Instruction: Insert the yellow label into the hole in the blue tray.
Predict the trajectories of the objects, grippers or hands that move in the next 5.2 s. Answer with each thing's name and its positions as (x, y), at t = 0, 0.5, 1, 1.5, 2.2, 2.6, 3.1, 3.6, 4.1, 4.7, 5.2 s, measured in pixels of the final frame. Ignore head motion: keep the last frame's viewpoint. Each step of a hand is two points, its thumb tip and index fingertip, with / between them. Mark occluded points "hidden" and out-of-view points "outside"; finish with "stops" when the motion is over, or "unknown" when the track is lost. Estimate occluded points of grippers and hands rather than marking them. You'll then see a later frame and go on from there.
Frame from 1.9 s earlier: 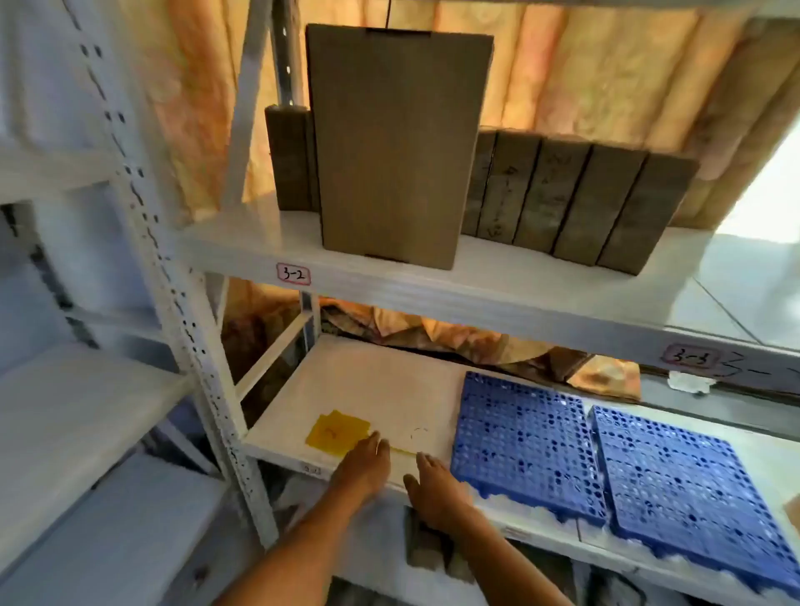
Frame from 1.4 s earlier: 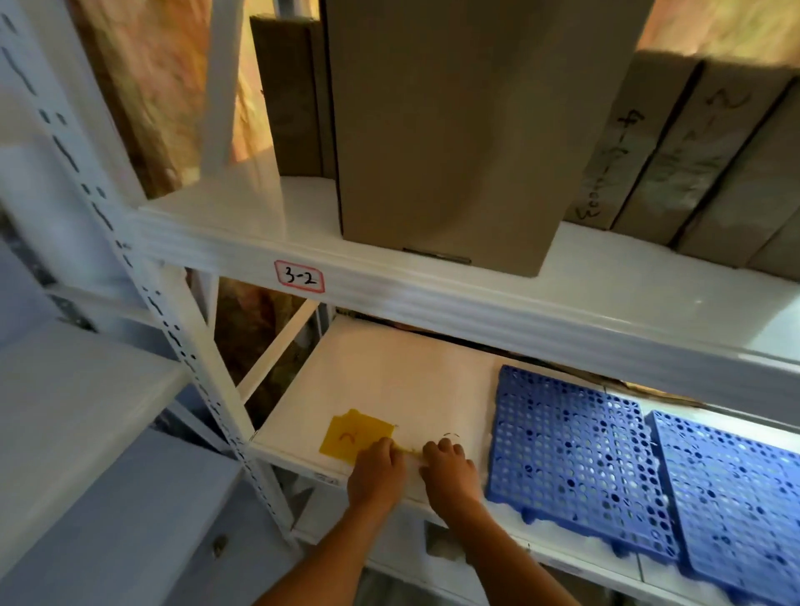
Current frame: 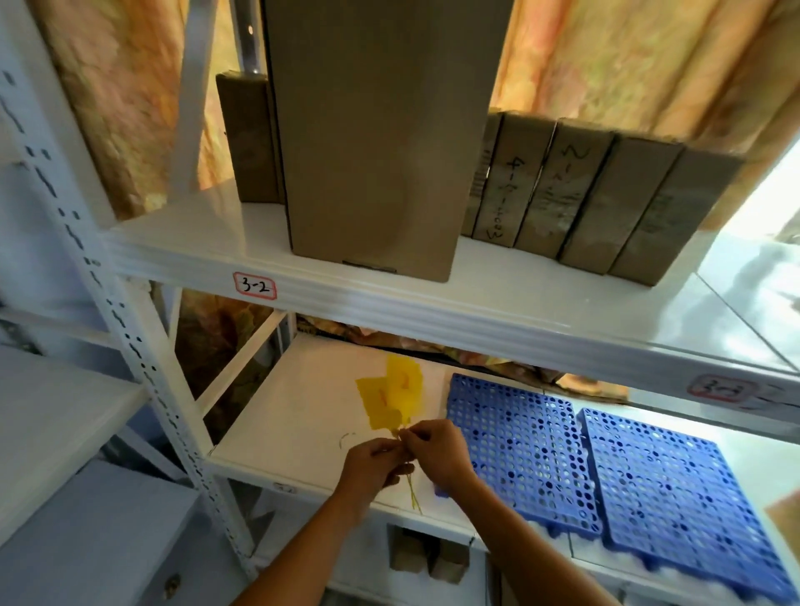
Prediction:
yellow tag marked 1: (379, 402) (400, 377) (418, 374) (444, 375) (463, 400) (530, 456) (507, 480) stops
yellow tag marked 2: (404, 384) (453, 377) (387, 391) (401, 390) (415, 398) (463, 432) (470, 419) (488, 410) (633, 453) (698, 532) (686, 538)
left hand: (405, 448)/(408, 450) (416, 428)/(420, 428) (411, 423)/(414, 420) (418, 429)/(424, 428) (426, 455)/(422, 447) (477, 494)/(476, 490) (491, 465)/(490, 461) (513, 454)/(510, 454) (661, 519)/(657, 528) (677, 530)/(671, 529) (675, 540)/(652, 527)
right hand: (400, 430)/(401, 446) (443, 422)/(441, 439) (413, 424)/(409, 432) (427, 409)/(427, 417) (480, 434)/(473, 436) (558, 489)/(552, 497) (541, 483)/(535, 490) (544, 451)/(545, 468) (660, 506)/(659, 512) (746, 534)/(726, 533) (745, 534)/(728, 528)

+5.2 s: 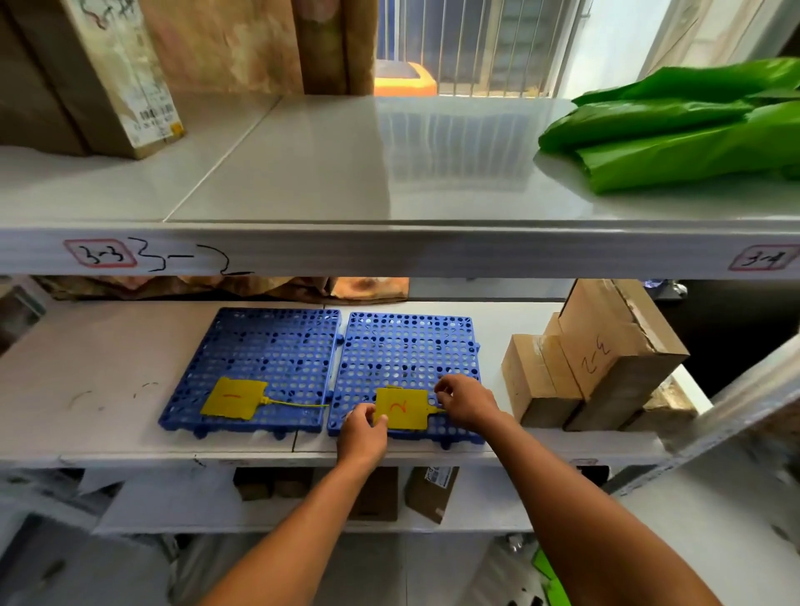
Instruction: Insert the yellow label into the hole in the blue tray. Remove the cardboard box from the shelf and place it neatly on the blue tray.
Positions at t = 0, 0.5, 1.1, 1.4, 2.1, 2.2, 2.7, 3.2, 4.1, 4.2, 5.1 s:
pair of small cardboard boxes: (78, 72) (78, 72) (78, 72) (78, 72) (78, 72) (78, 72) (25, 39) outside (50, 502) (89, 490) (229, 325)
left hand: (382, 413)/(374, 406) (340, 349)/(348, 349) outside outside outside (11, 81)/outside outside outside outside outside/(5, 478) (215, 330)/(202, 316)
right hand: (440, 392)/(437, 390) (365, 340)/(365, 350) outside outside outside (8, 15)/(139, 1) outside/(34, 20) outside (63, 505)/(144, 466) (109, 491)/(165, 464) (224, 319)/(256, 313)

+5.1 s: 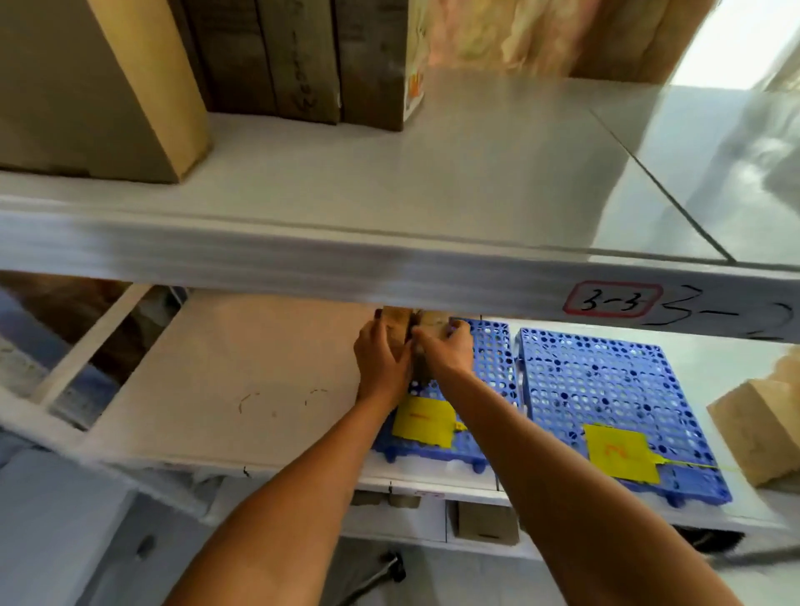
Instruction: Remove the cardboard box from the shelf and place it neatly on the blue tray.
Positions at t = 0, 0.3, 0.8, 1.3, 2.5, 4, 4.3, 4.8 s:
pair of small cardboard boxes: (415, 335) (401, 335) (402, 328) (402, 327) (396, 338) stops
pair of small cardboard boxes with handwritten numbers: (338, 60) (338, 60) (338, 60) (338, 60) (338, 60) outside (667, 95) (490, 561)
left hand: (409, 341)/(386, 323) (387, 335)/(370, 325) (384, 320)/(364, 310) (382, 326)/(377, 310) (371, 46)/(341, 0) outside unknown
right hand: (417, 329)/(442, 324) (427, 331)/(429, 326) (426, 328)/(427, 327) (435, 341)/(429, 341) outside outside unknown

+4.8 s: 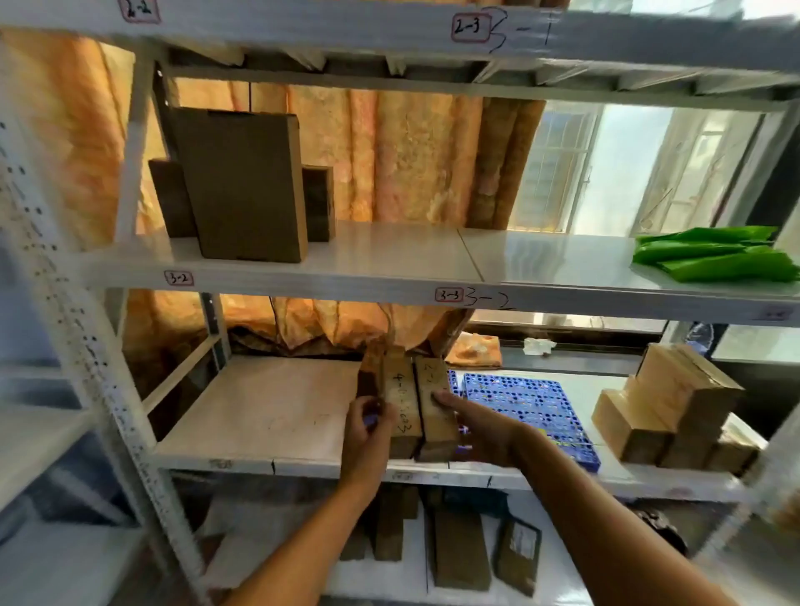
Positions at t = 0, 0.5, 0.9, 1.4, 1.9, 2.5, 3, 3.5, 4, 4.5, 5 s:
pair of small cardboard boxes: (371, 370) (371, 370) (371, 370) (377, 369) (391, 369) stops
pair of small cardboard boxes with handwritten numbers: (419, 405) (439, 387) (427, 377) (420, 374) (431, 370) stops
large flat cardboard box: (240, 185) (240, 185) (240, 185) (240, 185) (240, 185) (240, 185) (240, 185) (256, 191) (399, 192) (416, 193) (416, 193)
left hand: (398, 403)/(385, 398) (421, 378)/(417, 384) (416, 381)/(402, 373) (367, 356)/(353, 359) (377, 364)/(366, 366) (339, 332)/(346, 341) (246, 237)/(235, 226) (212, 210)/(214, 213) (351, 216)/(353, 214) (341, 214)/(339, 201) (170, 211)/(148, 204)
right hand: (433, 395)/(429, 417) (449, 380)/(449, 397) (437, 376)/(433, 379) (433, 379)/(438, 373) (452, 371)/(456, 373) (400, 360)/(396, 365) (317, 270)/(318, 266) (289, 226)/(316, 213) (420, 214)/(431, 211) (407, 204)/(424, 196) (269, 204)/(311, 184)

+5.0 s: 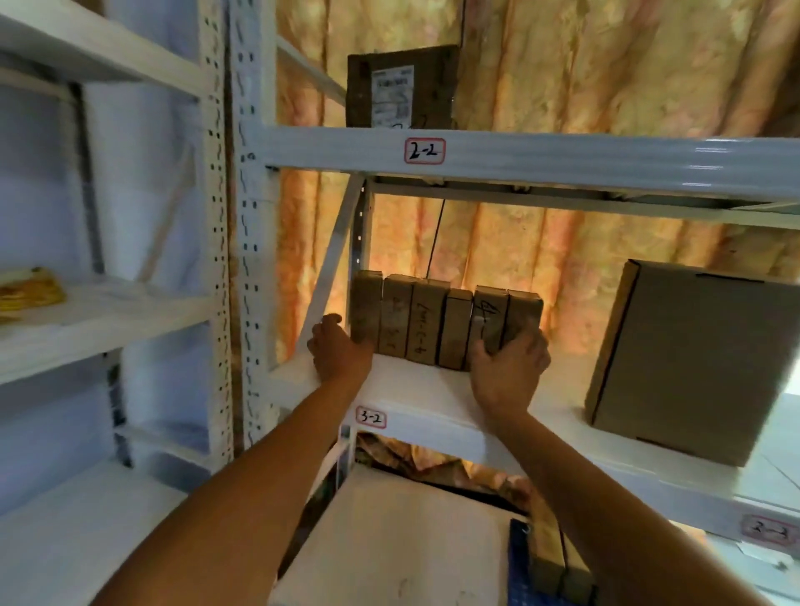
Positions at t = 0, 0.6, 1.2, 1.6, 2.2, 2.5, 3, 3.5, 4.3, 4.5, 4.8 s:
small cardboard box with printed stripes: (522, 317) (522, 317) (506, 331) (510, 328) (560, 370) (634, 457) outside outside outside outside outside
small cardboard box marked 4-4: (488, 322) (488, 322) (473, 323) (477, 323) (508, 361) (555, 464) outside (546, 603) (566, 594) stops
left hand: (367, 333)/(346, 322) (491, 355)/(482, 329) (478, 350)/(467, 320) (493, 361)/(477, 329) (520, 378)/(487, 365) (592, 512)/(535, 467) outside outside/(544, 597) (563, 604)/(555, 562) (558, 603)/(551, 558) (557, 601)/(552, 552)
right hand: (479, 341)/(528, 321) (503, 353)/(544, 337) (484, 312)/(514, 310) (490, 311)/(503, 308) (532, 361)/(521, 352) (606, 470)/(591, 425) outside outside/(664, 605) outside/(639, 601) outside/(647, 604) outside/(641, 598)

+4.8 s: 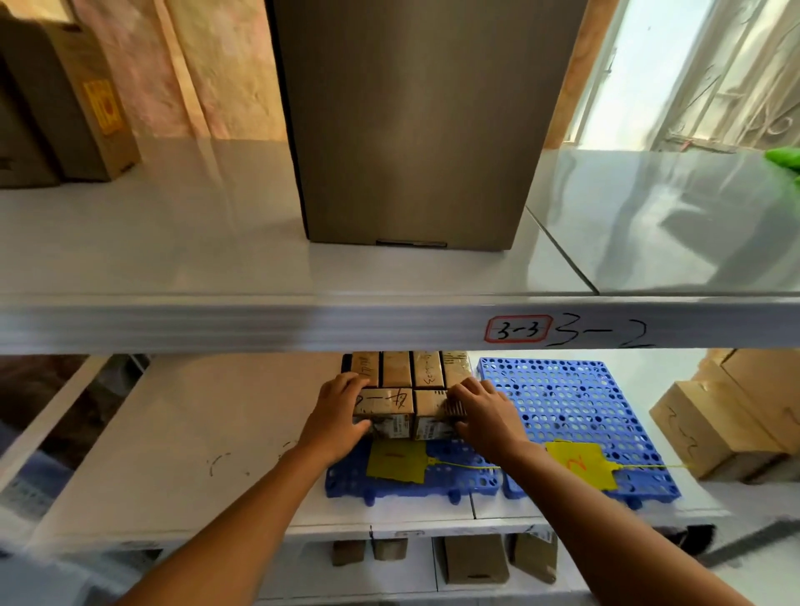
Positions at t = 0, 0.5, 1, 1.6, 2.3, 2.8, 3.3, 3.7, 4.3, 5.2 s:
small cardboard box with printed stripes: (440, 414) (441, 418) (456, 427) stops
small cardboard box marked 4-4: (384, 411) (393, 419) (372, 428) stops
large flat cardboard box: (419, 121) (419, 121) (419, 121) (419, 121) (413, 144) (401, 596) (413, 427) (430, 380) (416, 377) (413, 378)
left hand: (371, 424)/(367, 380) (381, 403)/(384, 381) (359, 425)/(356, 350) (351, 157)/(259, 110) (162, 197)/(291, 207) outside (355, 431)/(353, 435) (385, 369)/(375, 365) (349, 346)/(354, 359) (354, 369)/(356, 376)
right hand: (453, 426)/(449, 394) (449, 419)/(445, 400) (420, 472)/(415, 411) (484, 164)/(605, 112) (544, 191)/(501, 198) outside (452, 444)/(458, 454) (465, 372)/(465, 383) (485, 343)/(481, 349) (463, 377)/(454, 385)

